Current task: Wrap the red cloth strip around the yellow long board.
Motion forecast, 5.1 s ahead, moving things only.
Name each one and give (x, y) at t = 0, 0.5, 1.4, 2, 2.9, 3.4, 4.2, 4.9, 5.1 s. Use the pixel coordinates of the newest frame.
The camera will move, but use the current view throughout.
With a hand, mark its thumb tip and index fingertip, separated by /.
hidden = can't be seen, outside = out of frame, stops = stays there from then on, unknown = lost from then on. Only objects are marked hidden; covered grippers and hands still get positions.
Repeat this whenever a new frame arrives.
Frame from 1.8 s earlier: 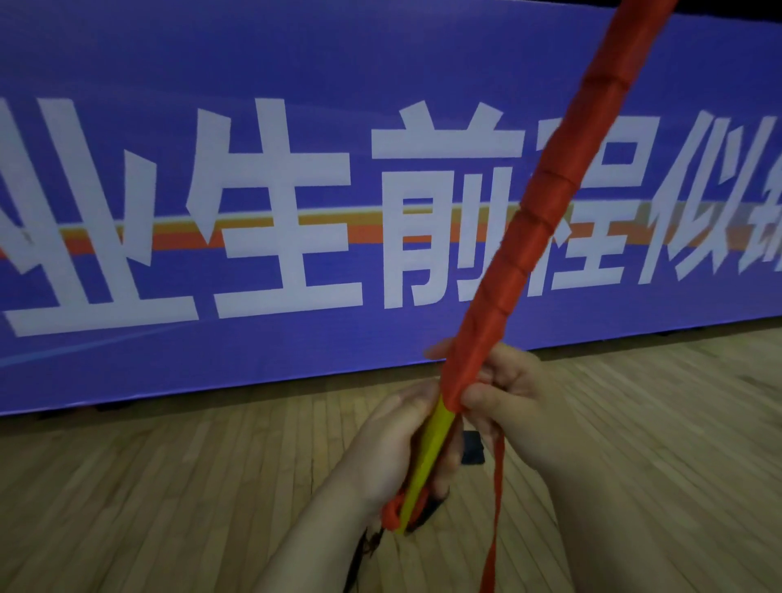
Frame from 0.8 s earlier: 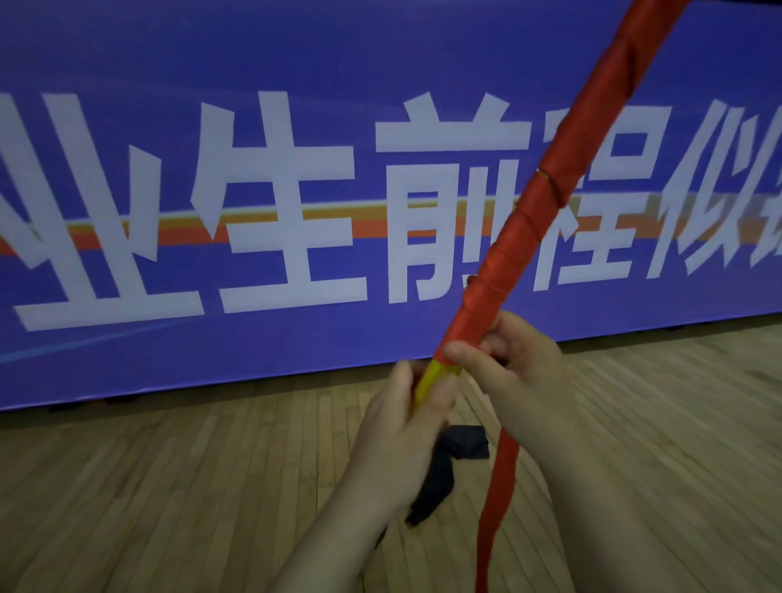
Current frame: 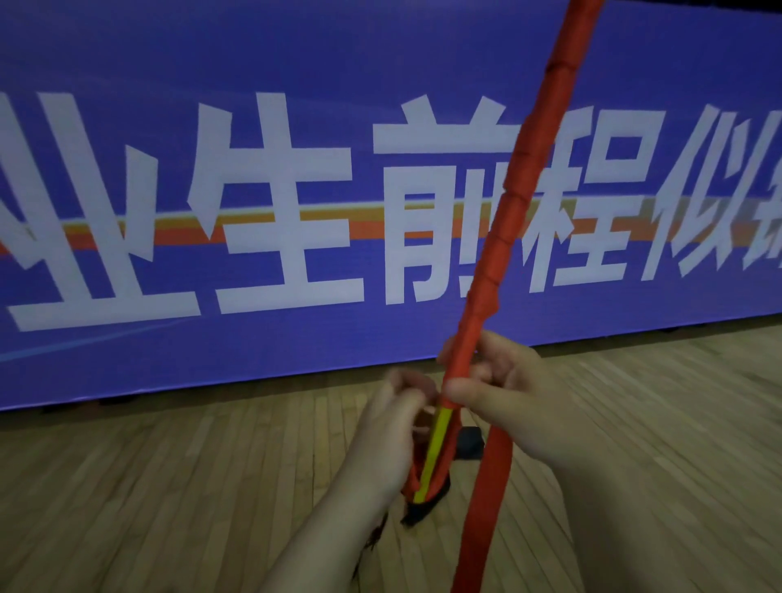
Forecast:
yellow long board wrapped in red cloth: (499, 251) (363, 266) (378, 267) (354, 276) (340, 302) (353, 298) (285, 293) (319, 304) (291, 299)
red cloth strip: (494, 471) (489, 511) (472, 519) (466, 516) (479, 498) (454, 515) (483, 522) (420, 449) (423, 445)
left hand: (442, 379)/(444, 383) (389, 280)/(417, 285) (353, 280)/(421, 306) (374, 282)/(378, 304) (366, 317)/(355, 324) (408, 357)/(394, 330) (358, 355)/(352, 330) (389, 334)/(362, 348) (356, 360)/(344, 335)
right hand: (438, 394)/(437, 365) (415, 419)/(438, 420) (384, 428)/(408, 429) (407, 424)/(414, 437) (426, 419)/(436, 431) (395, 451)/(396, 453) (400, 444)/(416, 449) (389, 440)/(422, 452) (412, 438)/(420, 450)

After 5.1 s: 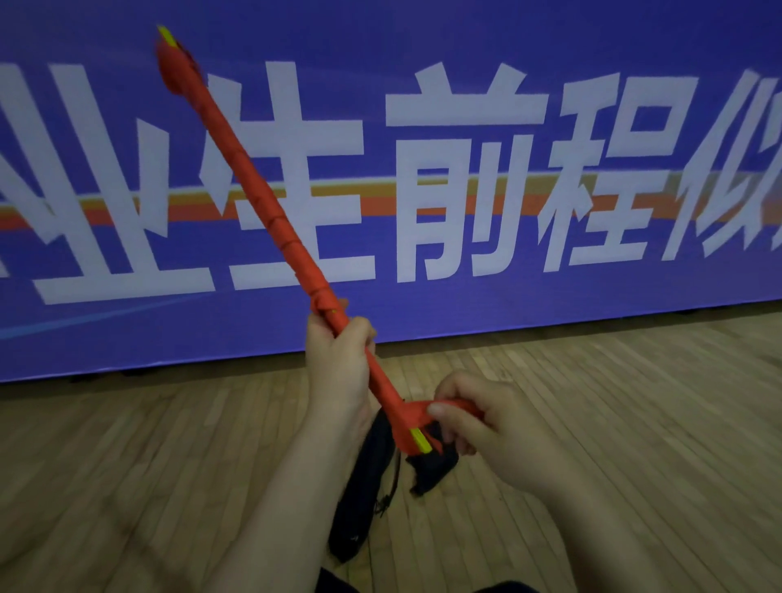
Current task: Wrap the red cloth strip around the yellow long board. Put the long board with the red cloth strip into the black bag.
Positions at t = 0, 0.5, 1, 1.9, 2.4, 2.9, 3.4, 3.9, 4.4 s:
yellow long board wrapped in red cloth: (303, 267) (346, 262) (309, 256) (372, 352) (394, 387) (459, 397) (486, 417) (451, 412) (493, 488)
red cloth strip: (434, 411) (436, 462) (420, 407) (404, 356) (421, 375) (436, 368) (486, 417) (451, 412) (493, 488)
black bag with frayed opening: (433, 468) (433, 468) (433, 468) (433, 468) (433, 468) (433, 468) (433, 468) (433, 468) (431, 428)
left hand: (368, 329)/(357, 303) (392, 321)/(417, 274) (362, 309)/(351, 299) (373, 322)/(389, 322) (413, 360)/(425, 359) (464, 372)/(478, 390) (461, 396)/(476, 421) (430, 443)/(432, 451) (412, 501)/(417, 492)
right hand: (423, 404)/(431, 416) (403, 429)/(413, 452) (424, 407)/(435, 431) (442, 365)/(435, 366) (441, 394)/(442, 342) (407, 380)/(398, 354) (424, 357)/(423, 353) (444, 415)/(442, 407) (425, 485)/(424, 485)

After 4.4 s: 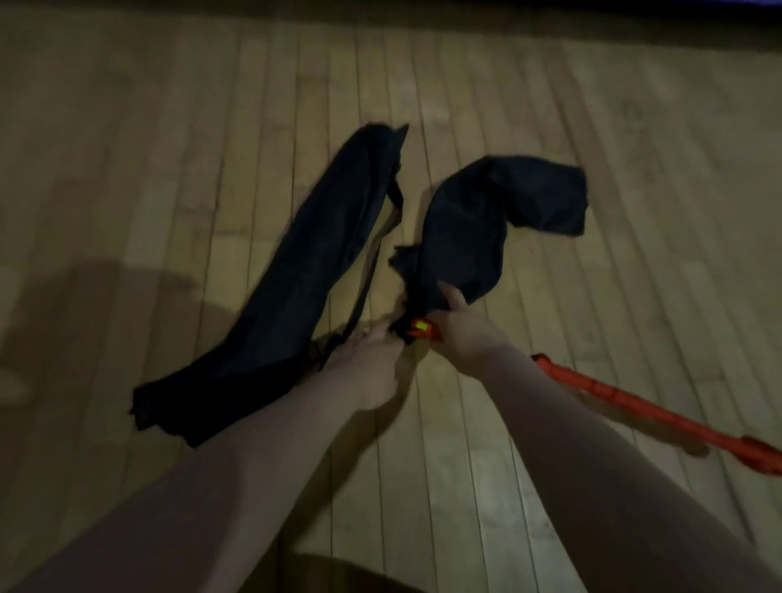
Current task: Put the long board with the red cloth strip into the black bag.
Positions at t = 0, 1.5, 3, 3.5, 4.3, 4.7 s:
yellow long board wrapped in red cloth: (593, 388) (617, 427) (402, 396) (369, 439) (400, 462) (375, 417)
red cloth strip: (593, 388) (617, 427) (402, 396) (369, 439) (400, 462) (375, 417)
black bag with frayed opening: (477, 220) (457, 320) (479, 248) (477, 258) (480, 264) (422, 247)
left hand: (389, 369)/(404, 343) (353, 330)/(369, 343) (398, 321)/(419, 332) (384, 329)/(396, 337) (392, 379)/(407, 385) (374, 326)/(388, 331)
right hand: (425, 338)/(422, 331) (453, 380)/(447, 347) (462, 268)/(465, 290) (447, 328)/(451, 331) (452, 334)/(448, 333) (373, 475)/(374, 408)

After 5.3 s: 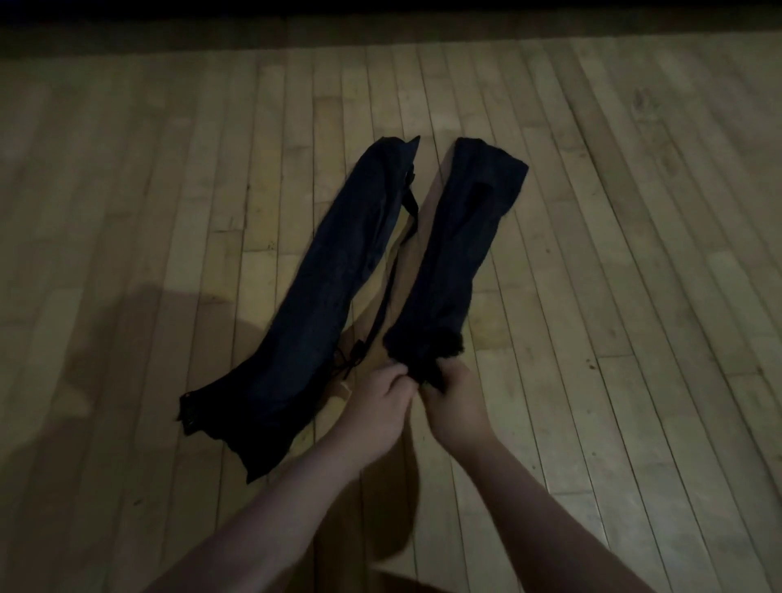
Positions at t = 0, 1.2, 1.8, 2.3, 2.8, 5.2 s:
black bag with frayed opening: (458, 251) (443, 337) (419, 343) outside hidden hidden
long black bag with strap: (312, 306) (370, 379) (372, 361) outside hidden hidden
left hand: (406, 375)/(418, 388) (397, 364)/(358, 351) (405, 340)/(383, 342) outside unknown
right hand: (417, 374)/(405, 372) (442, 355)/(461, 353) (392, 370)/(400, 346) outside unknown

